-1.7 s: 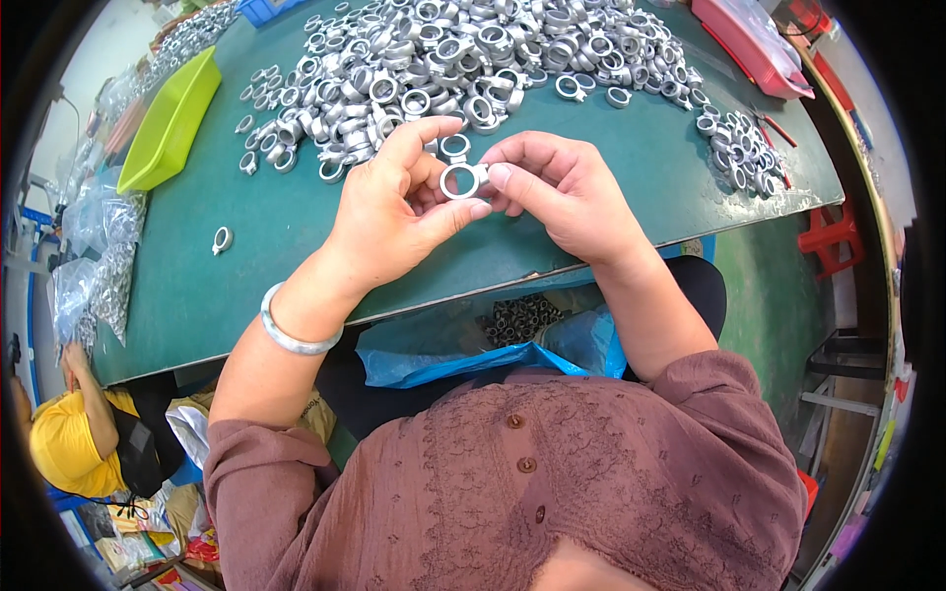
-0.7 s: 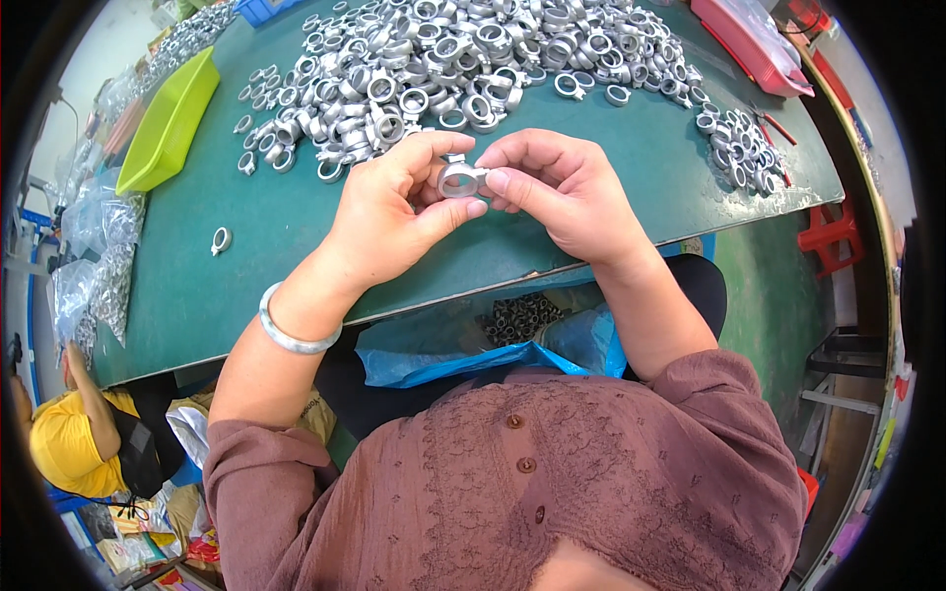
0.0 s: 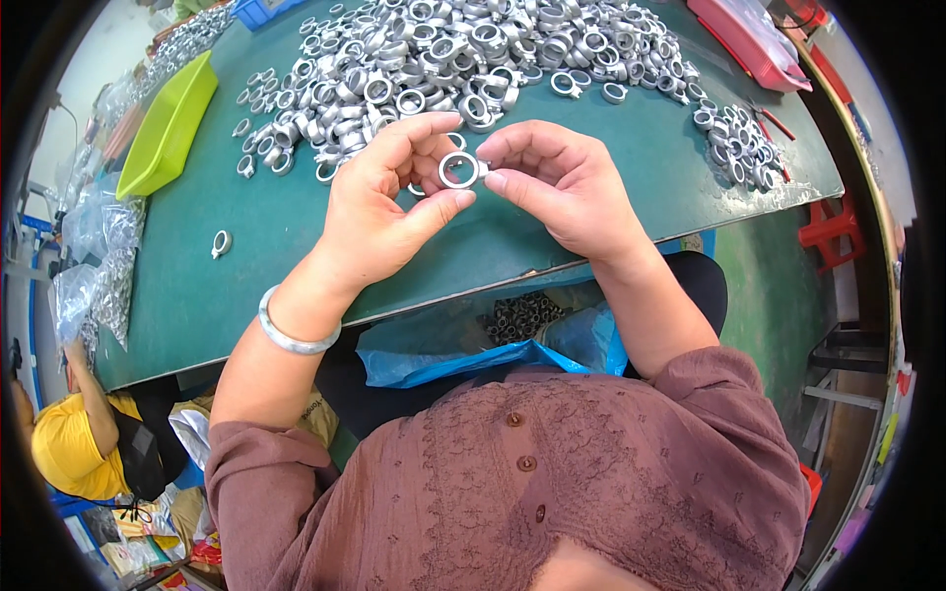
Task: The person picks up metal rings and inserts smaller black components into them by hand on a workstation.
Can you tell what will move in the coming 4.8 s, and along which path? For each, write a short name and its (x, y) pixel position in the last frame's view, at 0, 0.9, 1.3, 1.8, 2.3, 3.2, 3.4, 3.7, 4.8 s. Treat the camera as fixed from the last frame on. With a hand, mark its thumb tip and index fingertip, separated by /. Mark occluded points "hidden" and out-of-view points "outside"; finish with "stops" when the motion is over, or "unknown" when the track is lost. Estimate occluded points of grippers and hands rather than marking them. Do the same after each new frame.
silver metal ring with tab: (460, 170) (491, 256) hidden hidden hidden hidden hidden hidden hidden
silver metal ring with tab: (454, 142) (454, 142) (445, 144) (472, 163) (462, 167) (460, 171) (465, 168) stops
left hand: (465, 195)/(458, 121) (486, 273)/(496, 244) (489, 322)/(500, 303) (464, 191)/(447, 156) (473, 191)/(473, 148) (459, 196)/(449, 102) (463, 197)/(453, 100) (463, 196)/(452, 102) (456, 191)/(455, 108)
right hand: (496, 178)/(482, 154) (504, 155)/(490, 149) (478, 179)/(451, 138) (489, 170)/(474, 135) (494, 173)/(467, 142) (488, 187)/(466, 155) (488, 180)/(473, 151) (488, 181)/(472, 148) (498, 161)/(478, 151)

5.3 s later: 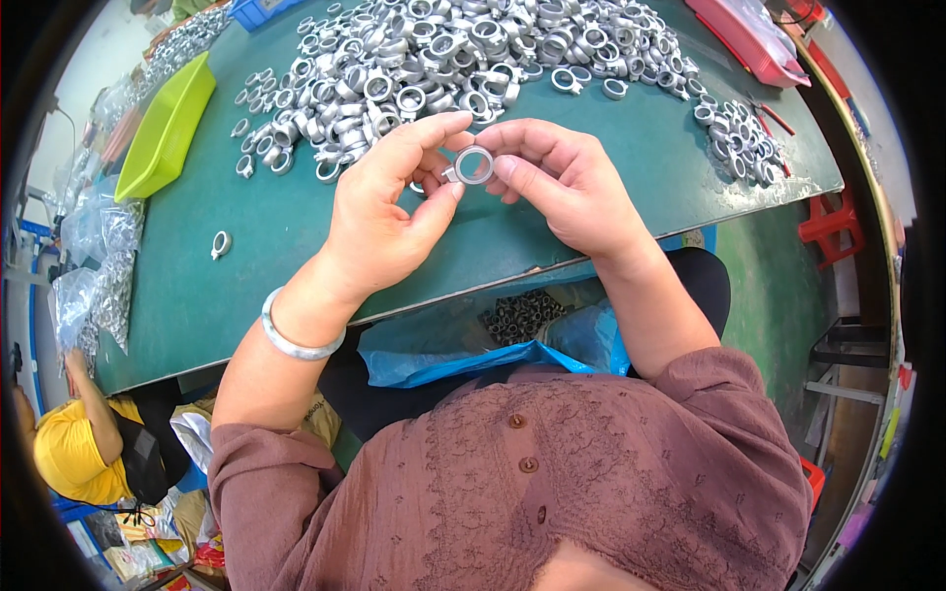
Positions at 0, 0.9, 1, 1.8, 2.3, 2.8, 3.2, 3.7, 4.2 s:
silver metal ring with tab: (473, 165) (474, 162) (474, 160) (473, 160) (475, 162) (477, 160) (474, 158) (480, 173) (487, 181)
left hand: (453, 184)/(464, 118) (445, 171)/(455, 126) (443, 172)/(453, 125) (452, 177)/(454, 118) (451, 178)/(455, 117) (451, 178)/(458, 147) (449, 170)/(457, 145) (458, 178)/(473, 153) (466, 186)/(481, 161)
right hand: (497, 162)/(476, 146) (495, 169)/(483, 148) (495, 170)/(483, 149) (495, 178)/(481, 133) (495, 180)/(481, 133) (498, 173)/(487, 122) (497, 178)/(487, 136) (488, 186)/(473, 150) (489, 190)/(476, 163)

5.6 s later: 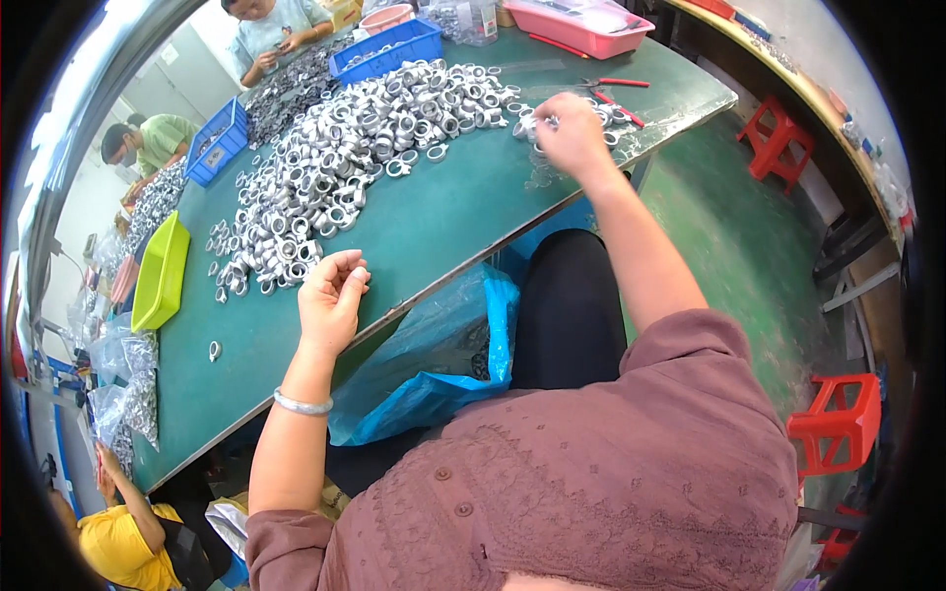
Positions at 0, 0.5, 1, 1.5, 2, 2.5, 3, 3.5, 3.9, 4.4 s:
silver metal ring with tab: hidden hidden hidden hidden hidden hidden hidden (351, 286) (351, 284) (343, 267)
handful of silver metal rings: hidden hidden hidden hidden (305, 206) (294, 236) (303, 258) (303, 282) (292, 287) (272, 289)
left hand: (360, 271)/(360, 254) (358, 269)/(359, 253) (364, 269)/(365, 253) (366, 266)/(367, 253) (333, 262)/(303, 233) (301, 243)/(278, 214) (317, 268)/(290, 237) (324, 311)/(298, 282) (313, 315)/(290, 290) (334, 313)/(322, 292)
right hand: (537, 120)/(536, 116) (525, 115)/(535, 102) (530, 127)/(544, 112) (533, 120)/(551, 109) (438, 138)/(430, 103) (302, 241)/(285, 211) (334, 266)/(321, 239) (369, 257)/(352, 238) (349, 300)/(355, 271) (344, 274)/(346, 266)

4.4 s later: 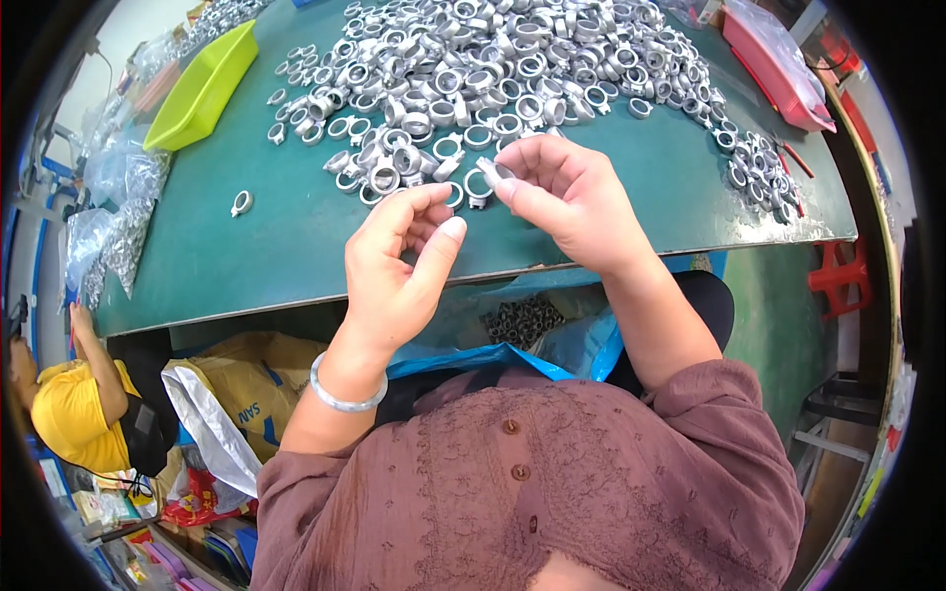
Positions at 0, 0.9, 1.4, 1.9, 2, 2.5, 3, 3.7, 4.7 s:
silver metal ring with tab: (491, 173) (478, 202) (473, 205) (474, 201) (473, 201) (463, 221) (466, 215) (469, 213) (470, 203)
left hand: (456, 227)/(448, 192) (471, 222)/(473, 181) (465, 224)/(452, 163) (447, 211)/(446, 164) (443, 207)/(445, 162) (462, 223)/(446, 162) (453, 234)/(431, 157) (453, 225)/(434, 148) (468, 226)/(439, 169)
right hand: (498, 186)/(496, 174) (491, 214)/(479, 182) (493, 222)/(479, 179) (494, 212)/(484, 183) (494, 212)/(481, 182) (492, 220)/(482, 199) (482, 238)/(484, 223) (484, 230)/(484, 170) (500, 207)/(490, 176)

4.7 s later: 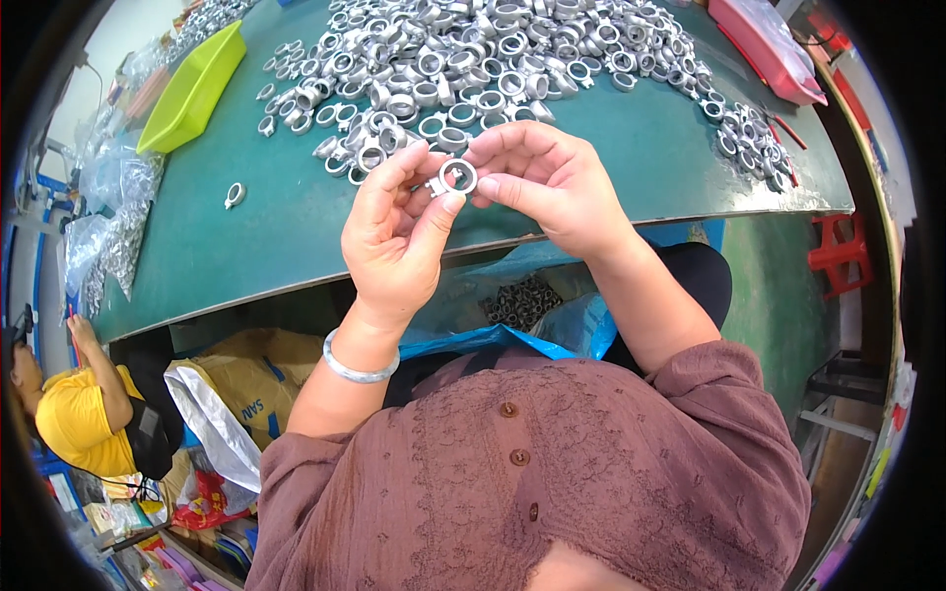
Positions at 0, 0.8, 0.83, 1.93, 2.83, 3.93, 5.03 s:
silver metal ring with tab: (457, 177) (745, 134) (750, 138) (762, 128) hidden hidden hidden
silver metal ring with tab: hidden hidden hidden hidden (754, 110) (714, 98) (709, 135)
left hand: (455, 199)/(423, 144) (476, 198)/(480, 159) (473, 198)/(478, 161) (457, 215)/(464, 180) (462, 220)/(467, 190) (473, 208)/(471, 180) (466, 215)/(474, 185)
right hand: (487, 179)/(476, 150) (736, 133)/(732, 120) (751, 140)/(747, 128) (768, 128)/(762, 122) (756, 117)/(762, 108) (717, 111)/(717, 88) (713, 155)/(701, 114)

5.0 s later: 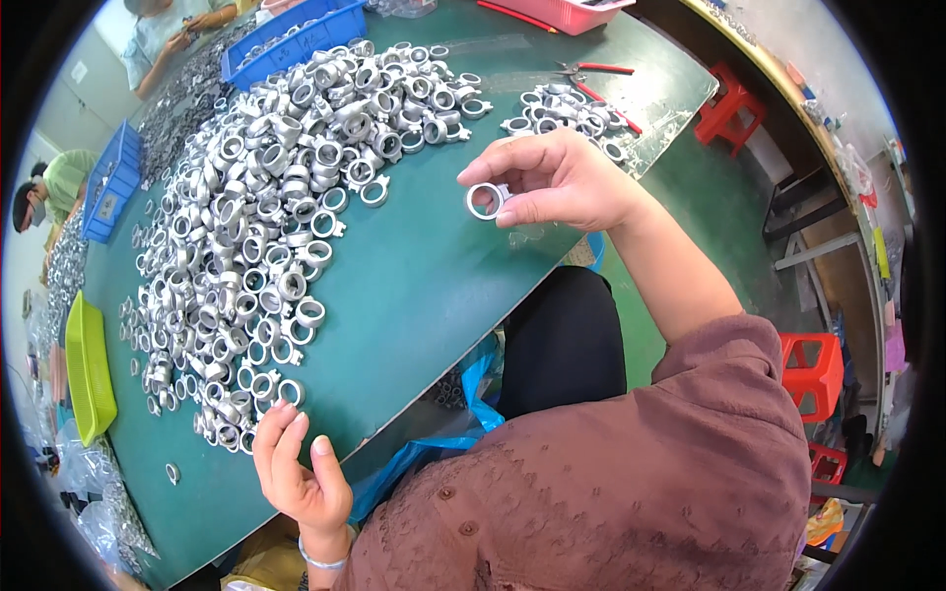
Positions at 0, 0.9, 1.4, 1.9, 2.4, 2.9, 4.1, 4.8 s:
silver metal ring with tab: (485, 201) (426, 301) (395, 340) (383, 342) (334, 371) (321, 386) hidden hidden
left hand: (315, 440)/(302, 419) (364, 399)/(348, 358) (373, 346)/(390, 335) (352, 354)/(375, 341) (323, 371)/(340, 359) (308, 386)/(319, 358) (345, 406)/(344, 374) (350, 406)/(348, 375)
right hand: (501, 223)/(463, 182) (451, 314)/(409, 288) (422, 346)/(379, 327) (408, 343)/(365, 318) (352, 386)/(326, 357) (338, 400)/(309, 378) (505, 155)/(510, 110) (517, 180)/(511, 138)

